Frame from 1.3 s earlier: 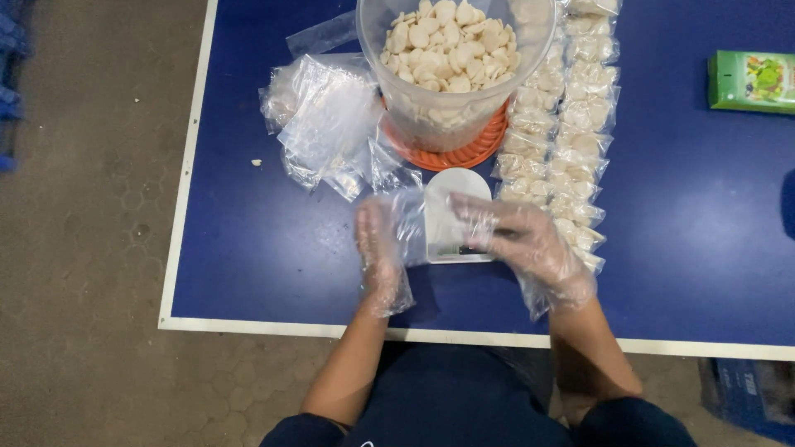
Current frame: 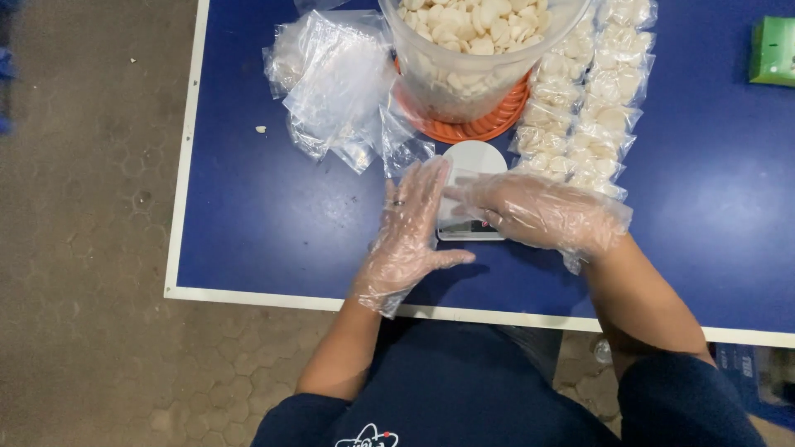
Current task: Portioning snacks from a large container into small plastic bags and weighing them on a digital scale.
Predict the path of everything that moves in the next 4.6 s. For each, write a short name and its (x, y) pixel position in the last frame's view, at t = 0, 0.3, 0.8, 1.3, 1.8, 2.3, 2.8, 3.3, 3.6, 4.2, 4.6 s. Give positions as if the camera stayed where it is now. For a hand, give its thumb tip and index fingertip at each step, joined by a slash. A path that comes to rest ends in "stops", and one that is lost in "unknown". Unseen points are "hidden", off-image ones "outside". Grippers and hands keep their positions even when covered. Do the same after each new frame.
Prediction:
small clear plastic bag: (441, 206) (438, 211) (416, 189) (401, 170) (407, 160) stops
small bunch of pale crackers: hidden hidden hidden hidden hidden hidden hidden hidden (411, 128) (404, 157) (405, 157)
left hand: (470, 254)/(445, 163) (441, 228)/(451, 169) (438, 190)/(418, 163) (412, 170)/(388, 151) (418, 158)/(397, 140) (418, 156)/(399, 138) (420, 158)/(397, 142) (418, 160)/(392, 144) (420, 161)/(393, 142) (422, 162)/(397, 143) (426, 164)/(396, 141)
right hand: (464, 215)/(457, 214) (446, 230)/(450, 237) (435, 183)/(431, 186) (461, 38)/outside (470, 73)/(450, 34) (446, 61)/(450, 30) (471, 49)/(482, 25) (441, 4)/(437, 15) (427, 121)/(412, 108) (406, 114)/(400, 97) outside/(458, 13)

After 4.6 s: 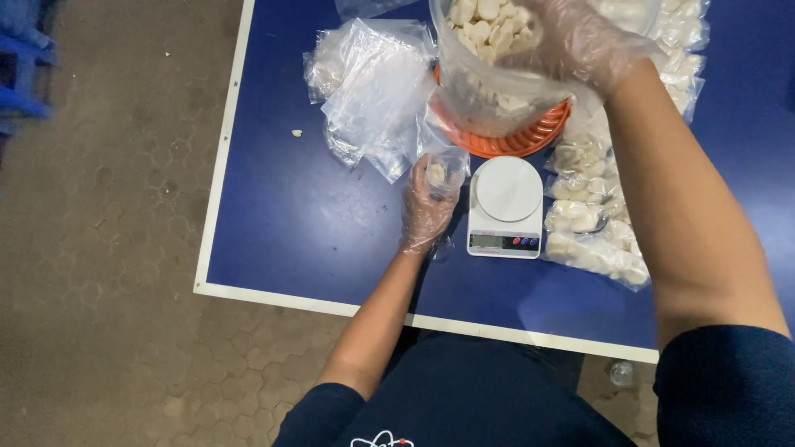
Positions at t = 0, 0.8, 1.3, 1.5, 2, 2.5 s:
small bunch of pale crackers: hidden hidden (497, 48) (498, 44) (471, 109) (442, 176)
right hand: (507, 1)/(505, 39) (494, 70)/(498, 51) (486, 46)/(488, 53) (490, 43)/(488, 44) (443, 142)/(445, 128) (441, 167)/(431, 147)

